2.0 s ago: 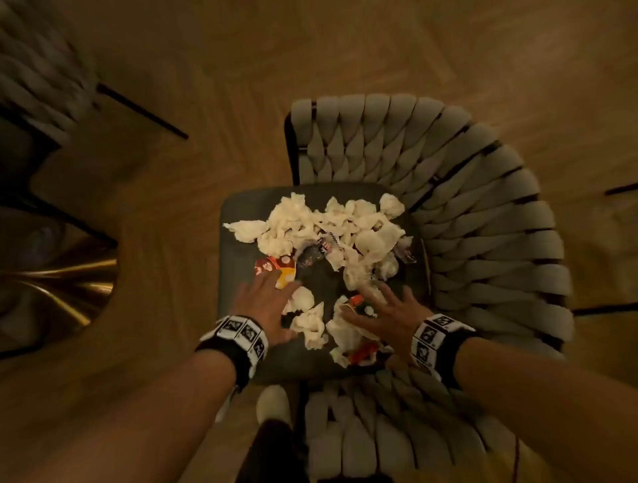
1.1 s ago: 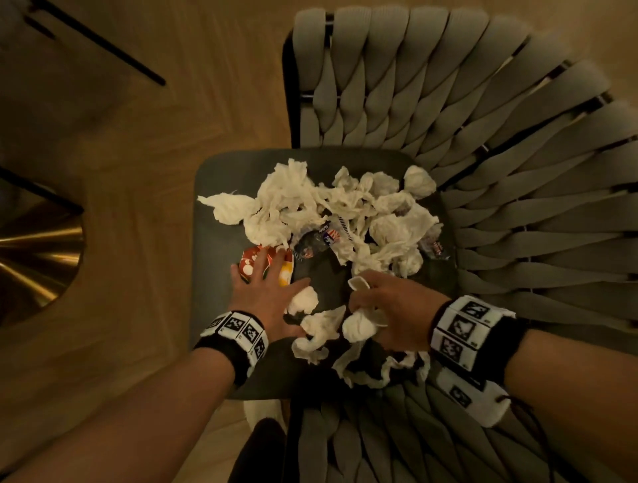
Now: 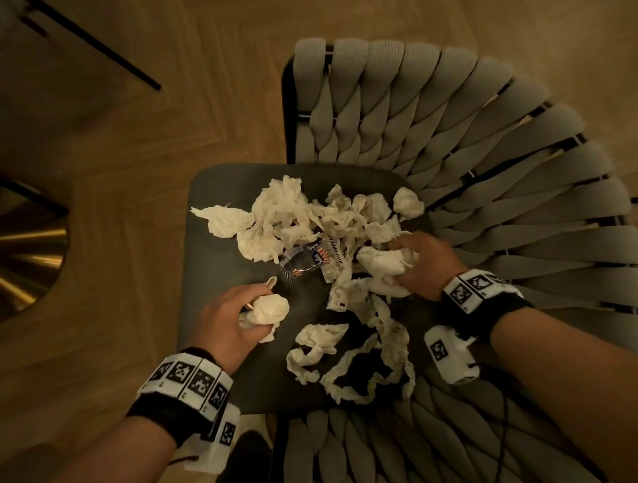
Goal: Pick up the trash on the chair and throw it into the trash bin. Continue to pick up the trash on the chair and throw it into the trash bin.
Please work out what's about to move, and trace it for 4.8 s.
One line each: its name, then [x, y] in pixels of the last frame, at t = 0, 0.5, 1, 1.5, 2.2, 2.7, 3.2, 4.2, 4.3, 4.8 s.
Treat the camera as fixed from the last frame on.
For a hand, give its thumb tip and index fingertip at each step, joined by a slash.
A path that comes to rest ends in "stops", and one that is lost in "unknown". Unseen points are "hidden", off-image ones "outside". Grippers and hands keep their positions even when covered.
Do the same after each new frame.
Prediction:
orange wrapper with tissue ball: [262, 309] [121, 421] hidden hidden outside hidden hidden hidden hidden hidden
red and clear wrappers with tissue: [391, 261] [524, 274] hidden hidden outside outside outside hidden hidden hidden
left hand: [270, 328]/[274, 292] [198, 407]/[176, 357] unknown
right hand: [390, 274]/[388, 251] [514, 274]/[530, 245] unknown

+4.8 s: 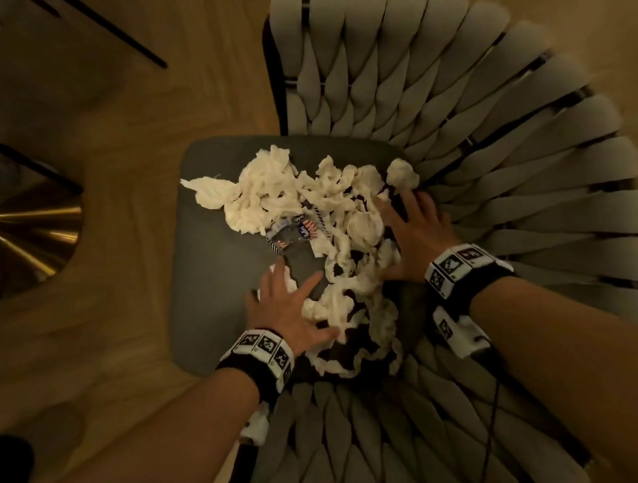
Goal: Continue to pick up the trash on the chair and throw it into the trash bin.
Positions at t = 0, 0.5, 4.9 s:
large crumpled tissue wad: [359, 219] [346, 224] hidden
left hand: [339, 332]/[320, 272] [286, 297]/[296, 276] unknown
right hand: [379, 277]/[377, 200] [362, 244]/[346, 211] unknown

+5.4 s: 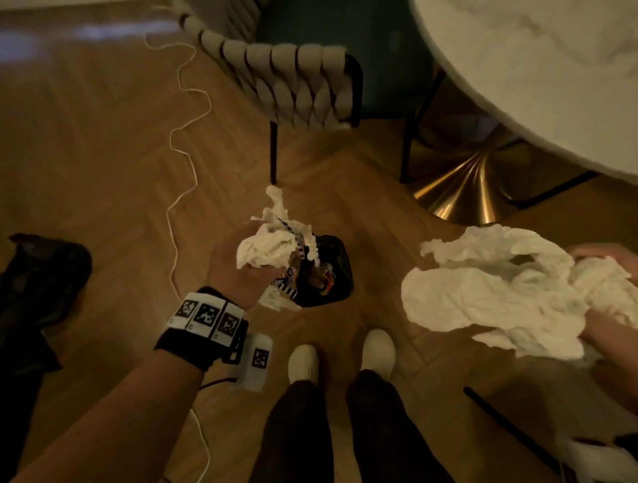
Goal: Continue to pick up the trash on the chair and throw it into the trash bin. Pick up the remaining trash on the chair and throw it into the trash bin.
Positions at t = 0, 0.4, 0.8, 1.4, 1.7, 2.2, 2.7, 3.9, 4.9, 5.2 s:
striped wrapper with tissues: hidden [320, 261] [321, 269] [309, 279] [309, 279] hidden hidden hidden hidden hidden
large crumpled tissue wad: hidden hidden [358, 275] [316, 273] stops

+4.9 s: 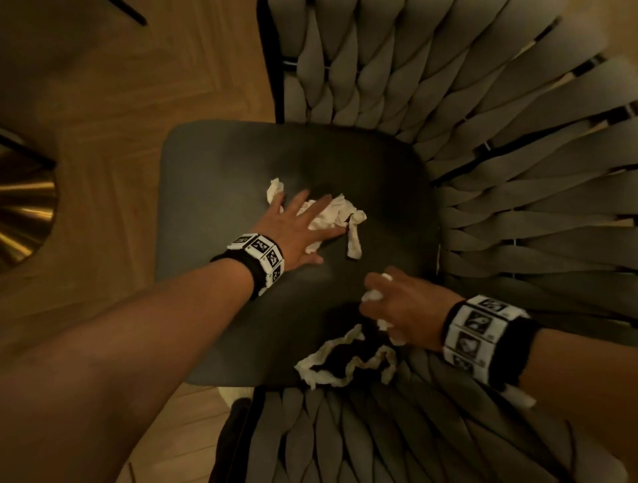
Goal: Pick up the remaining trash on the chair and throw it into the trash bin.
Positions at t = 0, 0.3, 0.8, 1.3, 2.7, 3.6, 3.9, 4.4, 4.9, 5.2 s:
small crumpled tissue bunch: [314, 217] [304, 205] [273, 212] [265, 262] outside outside outside stops
twisted tissue strip bunch: [377, 309] [381, 310] [331, 352] [362, 253] outside outside outside outside stops
left hand: [322, 258]/[342, 223] [300, 224]/[308, 209] [276, 237]/[278, 221] [270, 278]/[275, 261] outside outside outside outside outside outside
right hand: [390, 331]/[358, 309] [401, 330]/[363, 319] [359, 353]/[338, 353] [359, 254]/[346, 229] unknown

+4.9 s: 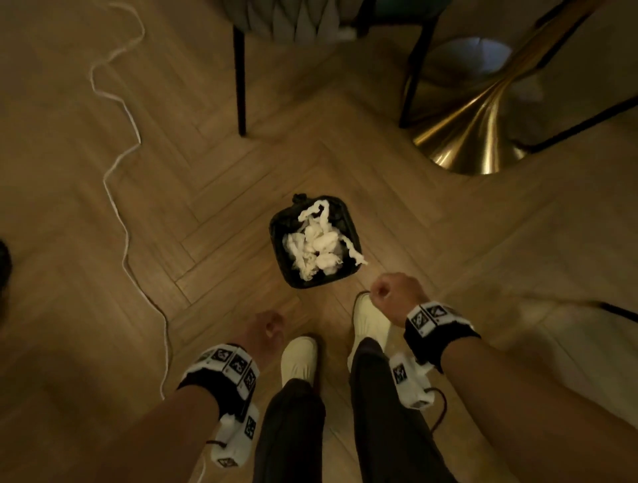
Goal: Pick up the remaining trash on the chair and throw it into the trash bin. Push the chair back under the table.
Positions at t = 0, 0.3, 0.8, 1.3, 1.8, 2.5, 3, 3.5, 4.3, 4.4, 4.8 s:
grey woven-back chair: outside outside outside outside outside outside [630, 447] [590, 360] [551, 252] [554, 250] [550, 231]
left hand: [280, 329]/[284, 326] [338, 429]/[356, 431] outside outside outside outside outside outside outside outside outside
right hand: [373, 292]/[373, 295] outside outside unknown

